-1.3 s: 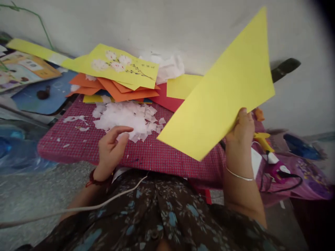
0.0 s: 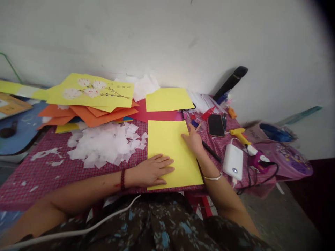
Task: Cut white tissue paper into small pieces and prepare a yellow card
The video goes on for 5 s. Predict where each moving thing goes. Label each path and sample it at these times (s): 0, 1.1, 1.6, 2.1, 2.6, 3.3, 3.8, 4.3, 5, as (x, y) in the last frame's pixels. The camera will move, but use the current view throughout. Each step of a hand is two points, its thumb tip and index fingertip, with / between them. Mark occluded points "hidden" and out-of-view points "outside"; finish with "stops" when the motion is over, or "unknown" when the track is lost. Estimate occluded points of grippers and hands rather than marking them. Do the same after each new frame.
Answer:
wooden pencil: (199, 126) (199, 126) (199, 126) (199, 126) (199, 126) (212, 124) (223, 123) (213, 129) (206, 126)
black marker pen: (211, 151) (211, 151) (205, 131) (182, 130) (204, 145) (205, 142) stops
left hand: (166, 184)/(173, 170) (163, 178)/(171, 171) (164, 177)/(170, 170) (164, 178)/(168, 173) (164, 178)/(169, 172) (162, 176)/(169, 171) (162, 175)/(170, 171) (161, 174)/(170, 171) (159, 173)/(169, 171)
right hand: (183, 134)/(188, 124) (205, 135)/(206, 133) (206, 131)/(208, 125) (185, 125)/(184, 124) (200, 140)/(203, 136) (196, 133)/(191, 129) (222, 123)/(221, 123) (219, 123)/(219, 123) (212, 128)/(213, 127)

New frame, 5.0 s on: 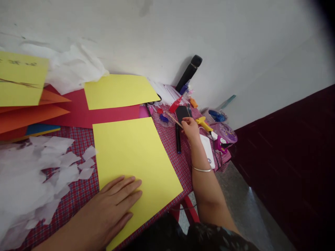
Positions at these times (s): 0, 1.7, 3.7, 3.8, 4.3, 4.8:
yellow hot glue gun: (204, 123) (204, 123) (228, 121) (207, 131) (157, 161) (178, 169)
left hand: (128, 208)/(144, 196) (130, 208)/(141, 195) (133, 206)/(143, 196) (132, 208)/(144, 192) outside outside
right hand: (182, 122)/(183, 120) (161, 137)/(163, 140) (218, 126)/(218, 124) (199, 140)/(202, 135) (151, 180)/(157, 173) (168, 184)/(176, 183)

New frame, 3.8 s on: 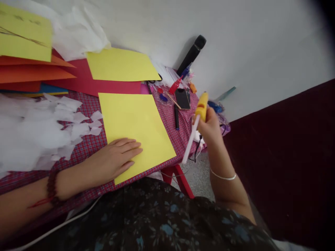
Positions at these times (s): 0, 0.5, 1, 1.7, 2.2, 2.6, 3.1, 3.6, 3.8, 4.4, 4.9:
yellow hot glue gun: (202, 107) (156, 126) (174, 131) (176, 119) (144, 110) (141, 109) (141, 110) (143, 110) (144, 109) (148, 113) (147, 110)
left hand: (134, 160)/(143, 150) (206, 244)/(177, 215) (206, 234)/(184, 225) (188, 224)/(191, 219) (144, 181)/(150, 168) (144, 180)/(149, 168) (144, 180)/(148, 169) (143, 180)/(148, 169) (144, 179)/(148, 169) (143, 181)/(150, 168) (143, 180)/(150, 167)
right hand: (194, 114)/(197, 111) (150, 140)/(156, 135) (164, 141)/(171, 141) (167, 127)/(166, 123) (137, 116)/(143, 118) (134, 114)/(142, 120) (135, 117)/(141, 119) (136, 116)/(144, 119) (137, 114)/(147, 118) (139, 119)/(146, 118) (139, 115)/(146, 117)

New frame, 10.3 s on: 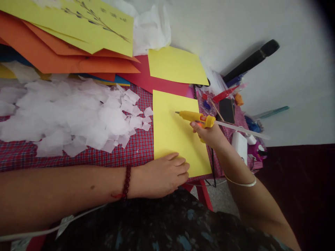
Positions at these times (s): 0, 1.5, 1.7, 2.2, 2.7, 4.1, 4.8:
yellow hot glue gun: (196, 118) (193, 117) (193, 118) (196, 115) (231, 98) (251, 118) (246, 112)
left hand: (180, 186)/(187, 178) (180, 186)/(186, 179) (180, 185)/(185, 179) (180, 186)/(186, 180) (179, 187)/(186, 179) (179, 182)/(188, 176) (165, 175)/(183, 176)
right hand: (188, 121)/(191, 123) (186, 121)/(191, 123) (186, 123)/(190, 124) (189, 121)/(193, 123) (216, 107)/(216, 111) (243, 121)/(247, 121) (242, 114)/(245, 113)

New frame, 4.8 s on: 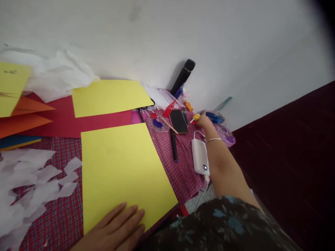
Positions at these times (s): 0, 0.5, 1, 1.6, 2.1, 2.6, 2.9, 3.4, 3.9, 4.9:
yellow hot glue gun: (197, 117) (196, 120) (195, 125) stops
wooden pencil: (169, 125) (169, 125) (169, 125) (169, 125) (169, 125) (169, 125) (169, 125) (169, 124) (174, 124) (139, 138)
left hand: (121, 241)/(144, 230) outside/(142, 237) outside/(145, 249) outside/(144, 240) outside/(143, 244) outside/(140, 232) outside/(141, 229) outside/(142, 227) outside/(141, 232) (72, 172)/(66, 173)
right hand: (195, 120)/(197, 118) (189, 119)/(188, 115) (135, 150)/(131, 147) (149, 137)/(149, 130) (149, 143)/(150, 142) (151, 135)/(150, 129) (138, 187)/(142, 185) (172, 125)/(171, 122) (177, 129)/(174, 129) (139, 130)/(133, 136)

